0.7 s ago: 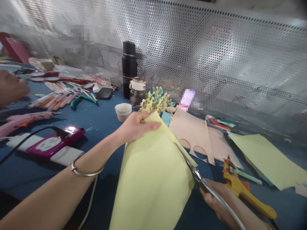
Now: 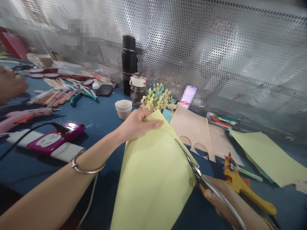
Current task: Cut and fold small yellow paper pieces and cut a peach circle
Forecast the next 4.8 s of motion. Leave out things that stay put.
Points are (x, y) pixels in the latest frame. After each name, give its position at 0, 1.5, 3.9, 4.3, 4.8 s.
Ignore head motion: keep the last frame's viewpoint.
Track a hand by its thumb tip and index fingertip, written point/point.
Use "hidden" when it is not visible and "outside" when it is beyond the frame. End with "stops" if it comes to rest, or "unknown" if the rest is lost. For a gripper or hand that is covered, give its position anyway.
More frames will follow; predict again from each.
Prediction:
left hand: (164, 123)/(159, 125) (167, 127)/(163, 131) (170, 131)/(165, 135) stops

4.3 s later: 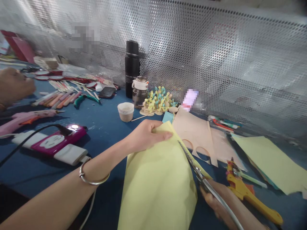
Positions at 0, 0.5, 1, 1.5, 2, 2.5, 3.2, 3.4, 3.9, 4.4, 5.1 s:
large yellow paper sheet: (158, 182) (158, 182) (159, 180) (159, 185) (161, 184) (161, 184) (163, 186) (161, 186) (162, 186) (162, 187) (163, 190)
narrow yellow paper strip: hidden hidden (192, 160) (194, 160) (183, 143) (188, 146) (188, 146) (190, 149) (192, 157) (195, 161) (196, 164)
left hand: (173, 135)/(167, 139) (173, 135)/(168, 139) (174, 136)/(168, 141) (175, 137)/(170, 141) (175, 138)/(170, 141) (176, 139)/(170, 142) (177, 140)/(173, 143) (177, 140)/(173, 144) (177, 141)/(173, 145) (178, 142)/(172, 146) (180, 145)/(176, 149)
right hand: (202, 194)/(207, 205) (203, 193)/(209, 203) (201, 192)/(206, 202) (200, 191)/(205, 203) (201, 191)/(202, 201) (199, 192)/(201, 202) (201, 193)/(200, 204) (198, 193)/(198, 203) (199, 193)/(198, 201) (197, 192)/(194, 198) (200, 192)/(191, 195)

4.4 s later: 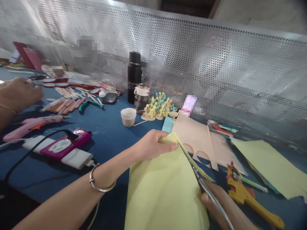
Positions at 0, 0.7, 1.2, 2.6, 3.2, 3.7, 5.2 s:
large yellow paper sheet: (165, 189) (166, 192) (167, 196) (167, 197) (139, 180) (130, 149) (132, 146)
metal scissors: (198, 178) (200, 179) (200, 177) (200, 176) (209, 173) hidden (265, 174)
narrow yellow paper strip: (196, 165) (197, 168) hidden hidden (178, 166) (178, 166) (182, 162)
left hand: (179, 146)/(174, 150) (181, 149)/(177, 153) (185, 153)/(176, 158) (185, 153)/(176, 158) (159, 123)/(150, 131) (162, 110)/(152, 114) (183, 159)/(183, 160)
right hand: (199, 194)/(196, 201) (201, 194)/(193, 198) (204, 194)/(188, 182) (199, 192)/(187, 187) (213, 185)/(206, 197) unknown

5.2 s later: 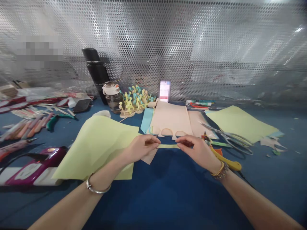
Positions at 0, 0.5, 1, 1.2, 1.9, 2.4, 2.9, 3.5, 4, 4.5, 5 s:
narrow yellow paper strip: (167, 146) (159, 132) (163, 137) (165, 144) (169, 156) (177, 148) (170, 146) (171, 146) (173, 149) (172, 146) (171, 146)
left hand: (159, 144)/(160, 145) (160, 140)/(159, 141) (167, 141)/(164, 144) (168, 145)/(165, 147) (174, 155)/(175, 145) (174, 149)/(174, 155) (172, 149)/(171, 152) (169, 147)/(166, 149) (169, 151)/(175, 152) (171, 145)/(171, 149) (169, 145)/(168, 147)
right hand: (178, 144)/(176, 143) (189, 132)/(189, 126) (175, 152)/(167, 151) (174, 155)/(166, 156) (176, 149)/(178, 148) (185, 148)/(179, 145) (175, 148)/(174, 149) (174, 149)/(175, 152) (176, 147)/(174, 154) (178, 146)/(178, 146) (178, 148)/(177, 148)

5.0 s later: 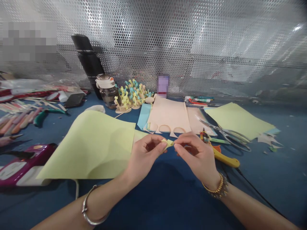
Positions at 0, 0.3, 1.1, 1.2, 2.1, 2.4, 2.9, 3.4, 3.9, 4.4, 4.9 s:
left hand: (167, 142)/(165, 144) (168, 142)/(165, 146) (168, 142)/(165, 142) (167, 142)/(165, 145) (168, 144)/(167, 144) (168, 144)/(168, 144) (167, 144)/(166, 144) (168, 143)/(167, 145) (167, 144)/(168, 146) (170, 147)/(167, 139) (170, 149)/(172, 138)

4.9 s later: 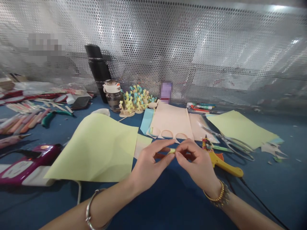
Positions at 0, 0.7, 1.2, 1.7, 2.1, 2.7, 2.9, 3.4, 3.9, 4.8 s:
left hand: (173, 154)/(176, 144) (174, 155)/(175, 148) (174, 154)/(173, 147) (174, 152)/(174, 152) (174, 150)/(171, 152) (173, 150)/(172, 154) (172, 150)/(173, 151) (172, 150)/(172, 152) (172, 149)/(170, 152) (173, 150)/(172, 146)

